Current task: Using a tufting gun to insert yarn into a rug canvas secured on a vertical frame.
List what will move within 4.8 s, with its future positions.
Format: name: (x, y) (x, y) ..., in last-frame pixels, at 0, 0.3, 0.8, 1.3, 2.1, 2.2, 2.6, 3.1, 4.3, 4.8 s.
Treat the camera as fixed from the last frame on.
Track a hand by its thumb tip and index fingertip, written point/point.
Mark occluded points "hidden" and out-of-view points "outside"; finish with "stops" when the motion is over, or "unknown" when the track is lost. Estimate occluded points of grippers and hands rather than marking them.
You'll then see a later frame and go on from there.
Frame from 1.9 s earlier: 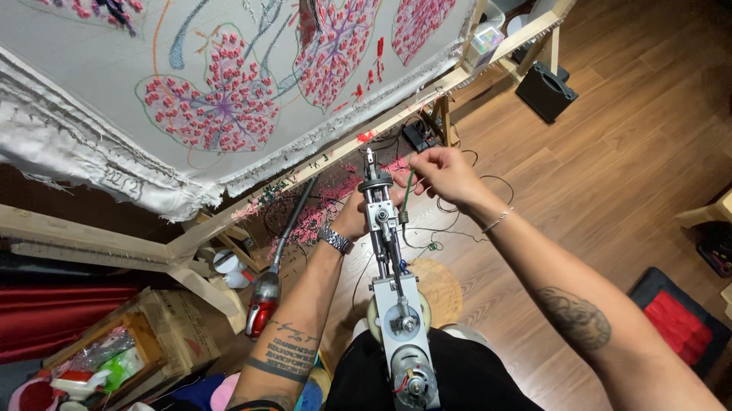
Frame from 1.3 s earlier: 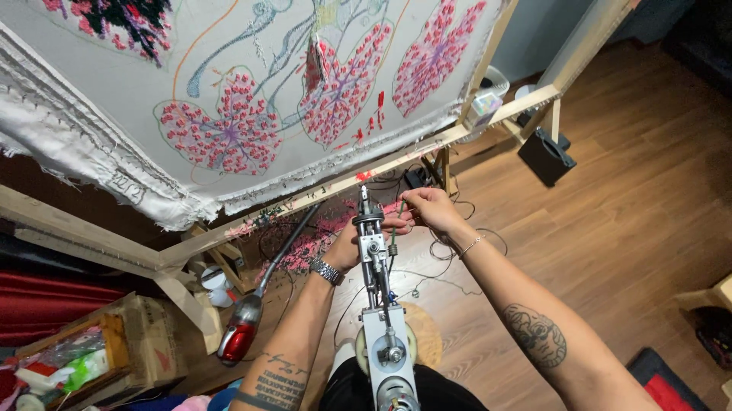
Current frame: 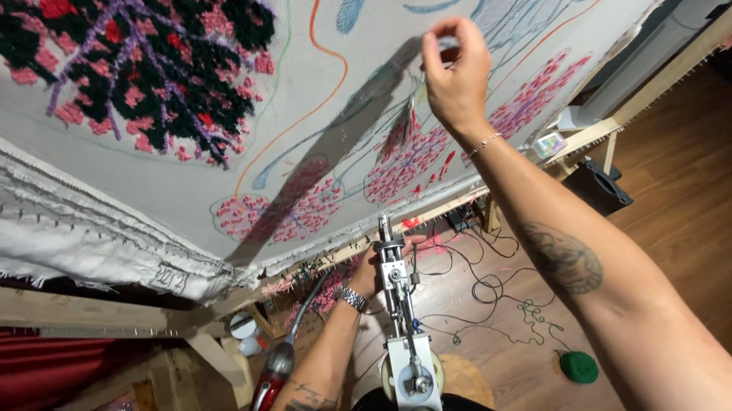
metal tufting gun: (406, 337) (405, 343) (416, 364) (423, 365) (427, 365) (427, 365) (432, 371) (433, 375) (422, 375) (426, 374)
green yarn strand: (412, 251) (413, 258) (432, 276) (433, 272) (459, 276) (456, 269) (443, 269) (471, 274) (501, 270) (461, 277)
yarn threader with tassel: (401, 123) (403, 145) (461, 273) (468, 297) (493, 314) (496, 305) (496, 297) hidden hidden (512, 326)
left hand: (407, 248)/(417, 243) (407, 250)/(418, 242) (428, 271)/(436, 257) (434, 275)/(444, 257) (434, 268)/(446, 253) (440, 273)/(447, 255) (445, 285)/(459, 266) (441, 306)/(466, 281) (426, 305)/(435, 298) (435, 306)/(449, 276)
right hand: (425, 36)/(430, 36) (407, 169)/(406, 161) (435, 236)/(431, 228) (431, 268)/(423, 257) (464, 259)/(452, 248) (461, 252)/(452, 244) (451, 251)/(451, 245) (498, 263)/(500, 259) (599, 248)/(601, 244) (471, 270)/(456, 256)

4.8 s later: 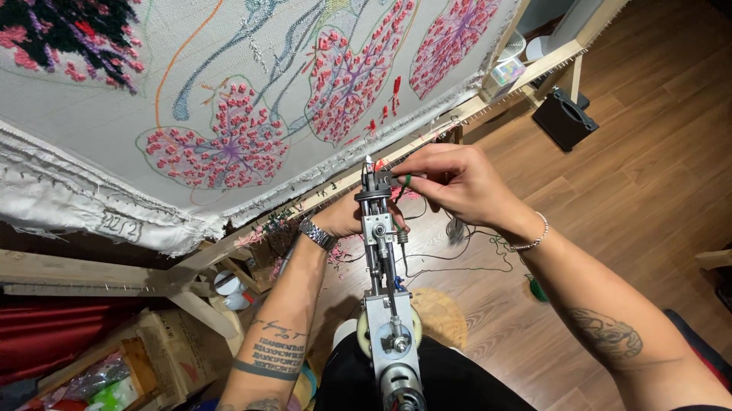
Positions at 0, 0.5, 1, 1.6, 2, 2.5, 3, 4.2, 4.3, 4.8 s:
yarn threader with tassel: (455, 229) hidden hidden hidden hidden hidden (440, 228) hidden hidden hidden
left hand: (391, 229)/(405, 201) (393, 223)/(397, 210) (395, 221)/(407, 194) (396, 228)/(400, 212) (396, 223)/(402, 205) (396, 223)/(401, 204) (397, 216)/(402, 196) stops
right hand: (413, 181)/(397, 168) (401, 186)/(385, 164) (396, 193)/(388, 173) (403, 188)/(395, 173) (407, 187)/(392, 173) (407, 180)/(399, 170) (403, 191)/(391, 175) stops

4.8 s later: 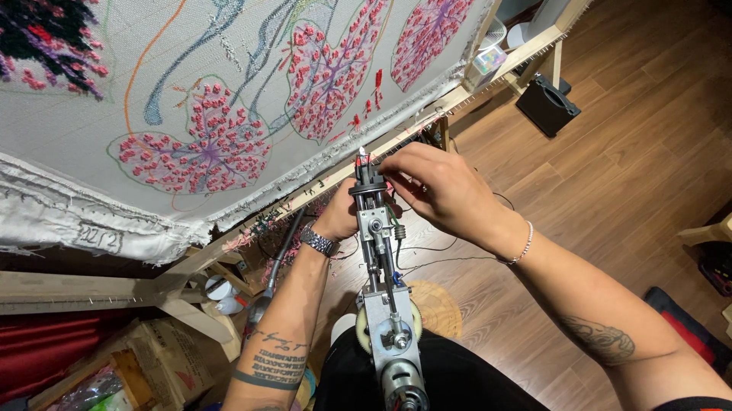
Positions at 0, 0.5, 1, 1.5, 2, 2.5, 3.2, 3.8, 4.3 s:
green yarn strand: (391, 199) (394, 203) (396, 201) (390, 183) (390, 178) (432, 161) (460, 194) (400, 184) (401, 166)
yarn threader with tassel: hidden hidden hidden (429, 239) (434, 217) (502, 196) (571, 260) (430, 219) (432, 191)
left hand: (389, 209)/(391, 195) (391, 208)/(392, 199) (392, 205)/(394, 198) (400, 214)/(404, 187) (391, 209)/(392, 193) (387, 215)/(389, 197) (394, 218)/(396, 203) (396, 211)/(399, 192) (403, 216)/(394, 156)
right hand: (391, 183)/(386, 167) (391, 189)/(388, 172) (395, 183)/(392, 170) (394, 173)/(378, 165) (403, 167)/(384, 169) (479, 149)/(481, 153) (529, 199)/(532, 199) (407, 180)/(393, 176) (397, 140)/(390, 146)

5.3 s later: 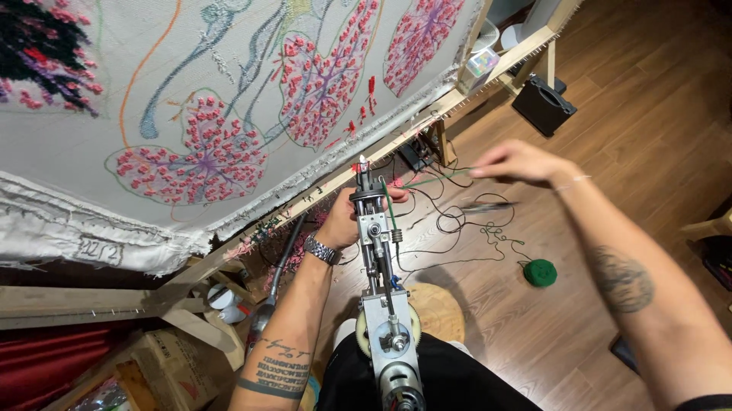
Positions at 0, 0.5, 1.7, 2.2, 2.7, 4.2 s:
metal tufting gun: (384, 293) (374, 291) (387, 289) (395, 287) stops
green yarn strand: (426, 179) (497, 170) (390, 203) (401, 189) (406, 188) (399, 188)
yarn threader with tassel: (485, 208) (624, 220) hidden (420, 170) hidden hidden
left hand: (386, 206)/(401, 195) (370, 209)/(382, 197) (388, 212)/(387, 175) (350, 182)/(369, 183) (370, 173)/(380, 164) (364, 180)/(378, 177)
right hand: (477, 176)/(473, 177) (628, 144)/(620, 155) (371, 172)/(366, 159) (357, 150)/(363, 176) (374, 161)/(370, 164) (393, 174)/(378, 158)

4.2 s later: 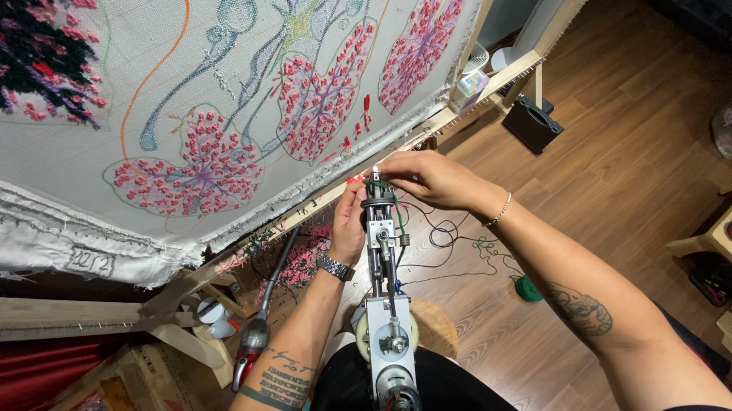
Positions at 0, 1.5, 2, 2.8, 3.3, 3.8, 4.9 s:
right hand: (390, 187)/(376, 171) (389, 199)/(372, 193) (398, 177)/(386, 165) (406, 196)/(389, 182) (414, 190)/(391, 177) (413, 192)/(391, 177) (384, 174)/(374, 155)

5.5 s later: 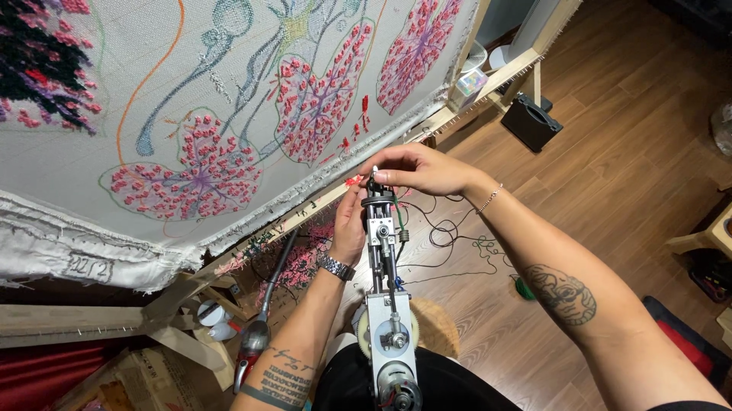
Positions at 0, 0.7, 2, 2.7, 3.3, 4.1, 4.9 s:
metal tufting gun: (388, 293) (389, 295) (390, 292) (370, 282) (346, 271) (318, 253) (319, 254)
green yarn strand: (396, 201) (396, 200) (402, 203) (385, 194) (371, 176) (319, 171) (316, 174)
yarn threader with tassel: hidden hidden (446, 243) (428, 235) (422, 222) (361, 68) (347, 86)
left hand: (361, 193)/(376, 184) (363, 194)/(379, 190) (373, 182)/(393, 176) (356, 174)/(372, 172) (336, 167)/(352, 174) (302, 169)/(302, 158) (286, 166)/(312, 163)
right hand: (378, 177)/(362, 173) (397, 182)/(388, 179) (408, 195)/(408, 196) (386, 186)/(387, 185) (389, 172)/(394, 168) (384, 23)/(390, 23) (353, 81)/(353, 82)

